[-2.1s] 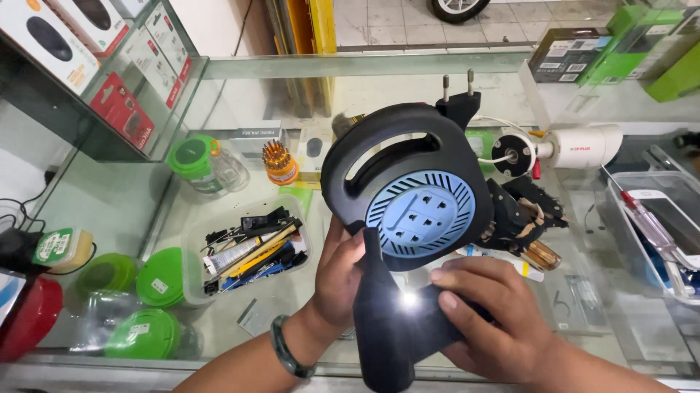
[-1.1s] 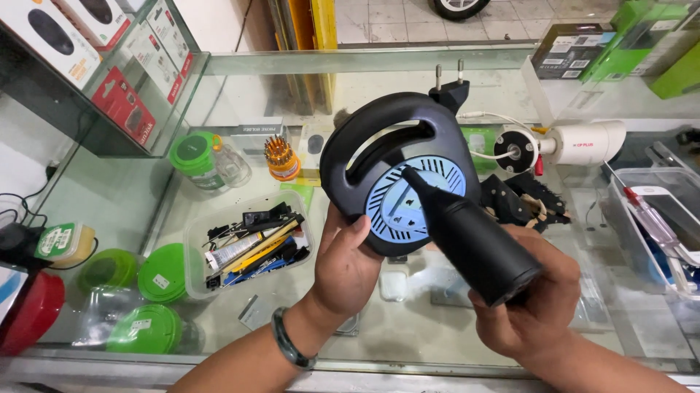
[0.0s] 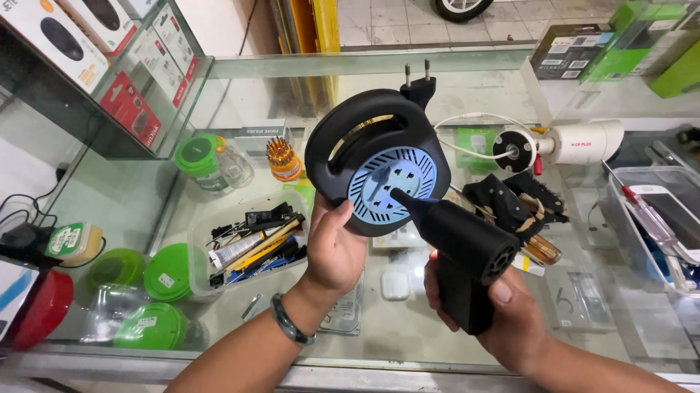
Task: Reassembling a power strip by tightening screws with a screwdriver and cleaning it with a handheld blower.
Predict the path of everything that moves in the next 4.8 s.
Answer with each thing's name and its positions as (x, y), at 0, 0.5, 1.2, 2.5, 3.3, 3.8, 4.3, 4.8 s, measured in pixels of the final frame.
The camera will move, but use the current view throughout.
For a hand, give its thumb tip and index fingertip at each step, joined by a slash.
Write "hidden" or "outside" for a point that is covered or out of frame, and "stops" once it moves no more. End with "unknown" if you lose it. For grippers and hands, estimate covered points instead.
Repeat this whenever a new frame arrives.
black handheld blower: (468, 257) (454, 267) (476, 216) (467, 218) (527, 219) (466, 217) (462, 217) (460, 217)
black tapered blower nozzle: (415, 207) (408, 213) (427, 174) (419, 176) (471, 161) (420, 177) stops
left hand: (348, 205)/(351, 160) (349, 204)/(351, 159) (357, 194)/(358, 155) (363, 195)/(354, 155) (350, 189)/(351, 152) stops
right hand: (491, 286)/(430, 260) (476, 300)/(429, 272) (498, 239)/(446, 219) (484, 239)/(436, 215) (548, 259)/(477, 214) (489, 234)/(438, 217) (485, 242)/(440, 213) (485, 244)/(439, 213)

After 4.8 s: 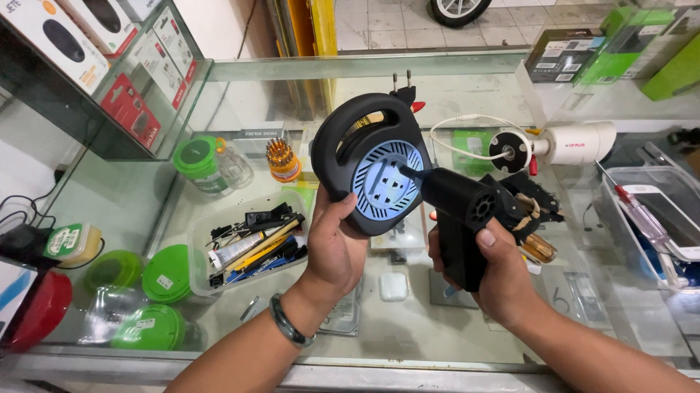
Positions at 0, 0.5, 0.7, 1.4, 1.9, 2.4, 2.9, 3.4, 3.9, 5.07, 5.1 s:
black handheld blower: (457, 216) (498, 229) (459, 226) (451, 225) (450, 221) (534, 222) (454, 232) (451, 226) stops
black tapered blower nozzle: (415, 176) (444, 176) (412, 184) (404, 187) (403, 185) (464, 164) (401, 194) (402, 188) stops
right hand: (482, 243)/(437, 213) (518, 269)/(464, 225) (481, 247)/(430, 220) (470, 245)/(425, 227) (470, 243)/(422, 222) (548, 264)/(478, 223) (480, 250)/(425, 226) (472, 248)/(420, 226) stops

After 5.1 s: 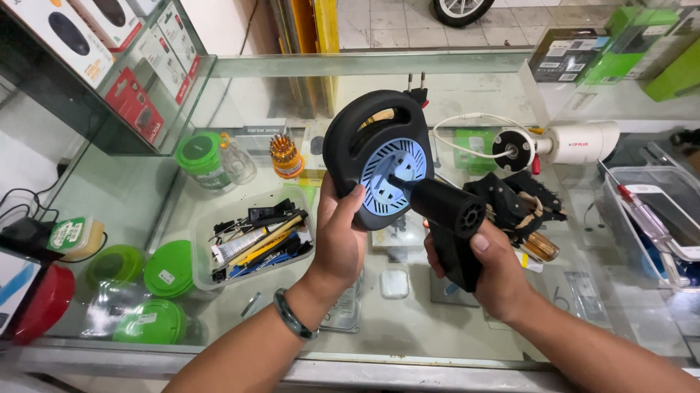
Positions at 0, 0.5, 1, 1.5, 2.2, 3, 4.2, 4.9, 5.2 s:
black and blue cable reel power strip: (377, 160) (394, 168) (377, 156) (376, 156) (378, 156) (369, 152) (366, 151) (390, 162) (402, 167)
black handheld blower: (450, 222) (476, 209) (442, 233) (442, 231) (440, 236) (447, 225) (440, 224) (488, 206) (471, 218)
black tapered blower nozzle: (402, 184) (420, 171) (391, 199) (391, 198) (391, 200) (396, 193) (392, 193) (424, 166) (415, 176)
left hand: (361, 185)/(352, 150) (377, 192)/(371, 157) (357, 184)/(355, 149) (361, 186)/(357, 153) (361, 186)/(357, 150) (346, 176)/(340, 146) (351, 177)/(338, 145) (370, 189)/(370, 158) (381, 193)/(384, 163)
right hand: (477, 244)/(428, 222) (501, 232)/(438, 218) (468, 250)/(421, 236) (464, 249)/(421, 241) (462, 254)/(418, 250) (476, 246)/(424, 224) (462, 244)/(420, 240) (518, 224)/(457, 207) (494, 240)/(439, 219)

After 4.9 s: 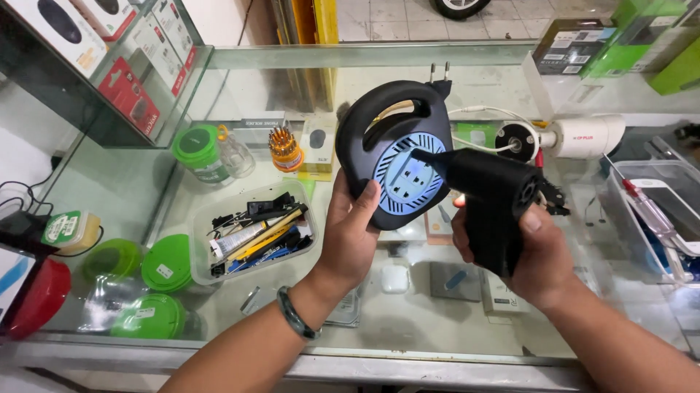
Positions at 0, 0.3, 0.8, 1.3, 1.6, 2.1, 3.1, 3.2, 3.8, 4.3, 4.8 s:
black and blue cable reel power strip: (394, 155) (404, 161) (379, 141) (368, 148) (382, 159) (389, 159) (386, 191) (391, 190) (407, 187) stops
black handheld blower: (494, 201) (478, 213) (425, 244) (390, 310) (412, 264) (433, 213) (446, 192) (441, 196) (461, 198) (460, 203) (460, 207)
black tapered blower nozzle: (431, 159) (422, 170) (377, 218) (383, 237) (386, 249) (386, 249) (386, 249) (386, 249) (407, 190) (403, 174) (407, 178)
left hand: (373, 183)/(374, 151) (385, 188)/(388, 156) (359, 173)/(363, 142) (348, 158)/(346, 137) (364, 167)/(361, 150) (368, 164)/(363, 146) (380, 203)/(347, 168) (389, 213)/(366, 183) (386, 191)/(385, 180) (381, 177)/(379, 163) (389, 181)/(387, 167)
right hand: (526, 219)/(462, 202) (502, 236)/(444, 214) (454, 257)/(427, 271) (384, 322)/(391, 279) (410, 274)/(413, 246) (456, 200)/(412, 234) (460, 192)/(435, 188) (456, 192)/(431, 192) (483, 190)/(434, 204) (491, 201)/(433, 214) (490, 208)/(429, 218)

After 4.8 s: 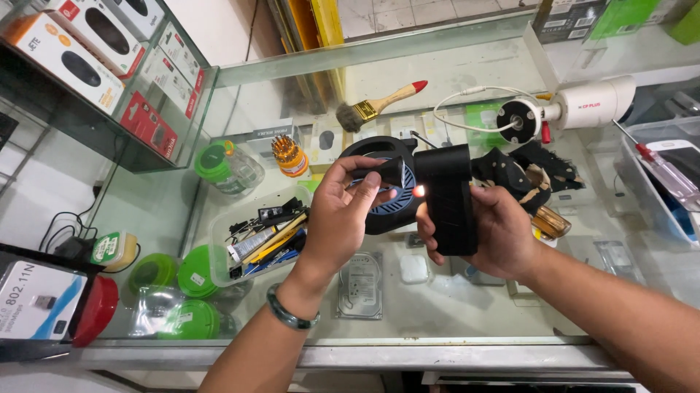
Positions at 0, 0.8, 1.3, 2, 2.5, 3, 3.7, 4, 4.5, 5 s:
black handheld blower: (448, 193) (448, 195) (448, 197) (447, 202) (447, 204) (445, 205) (438, 217) (431, 220) (433, 218) (430, 214)
black tapered blower nozzle: (382, 172) (393, 177) (392, 182) (391, 193) (389, 195) (390, 194) (386, 197) (385, 194) (390, 189) (386, 186)
left hand: (377, 176)/(376, 162) (388, 185)/(382, 168) (405, 198)/(390, 171) (418, 208)/(401, 164) (415, 205)/(401, 165) (416, 206)/(402, 166) (406, 221)/(381, 147) (410, 224)/(375, 144) (408, 216)/(358, 134) (411, 209)/(356, 140)
right hand: (477, 191)/(420, 207) (479, 191)/(424, 213) (479, 193)/(425, 217) (470, 191)/(415, 219) (466, 192)/(420, 220) (462, 201)/(417, 214) (449, 236)/(419, 223) (431, 237)/(402, 223) (438, 221)/(410, 204) (436, 220)/(411, 199)

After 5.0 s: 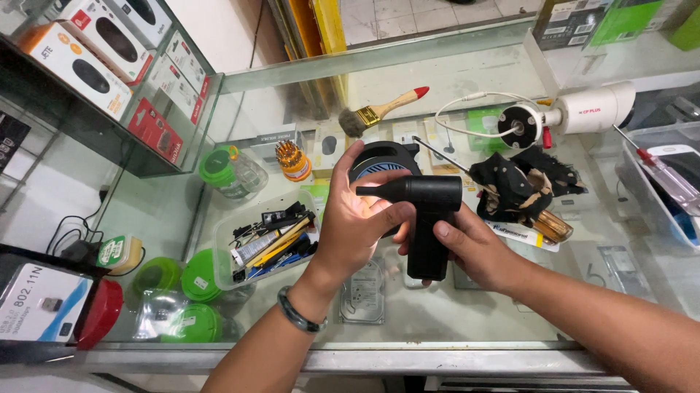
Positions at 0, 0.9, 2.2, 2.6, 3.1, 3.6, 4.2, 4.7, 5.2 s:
black and blue cable reel power strip: (383, 175) (385, 188) (389, 170) (375, 161) (376, 162) (389, 170) (390, 172) stops
black handheld blower: (431, 218) (441, 186) (489, 168) (490, 190) (483, 193) (481, 182) stops
black tapered blower nozzle: (387, 190) hidden (452, 124) (441, 142) (433, 152) (426, 154) stops
left hand: (412, 213)/(358, 145) (403, 216)/(344, 159) (379, 183)/(351, 152) (339, 169)/(323, 144) (352, 174)/(338, 143) (369, 181)/(352, 147) (365, 189)/(348, 150) (368, 190)/(353, 149) (368, 195)/(353, 152)
right hand: (436, 224)/(412, 203) (466, 190)/(431, 173) (460, 167)/(442, 177) (460, 202)/(432, 204) (454, 211)/(440, 199) (463, 204)/(462, 187) (460, 209)/(461, 190) (461, 207)/(459, 186) (467, 202)/(461, 183)

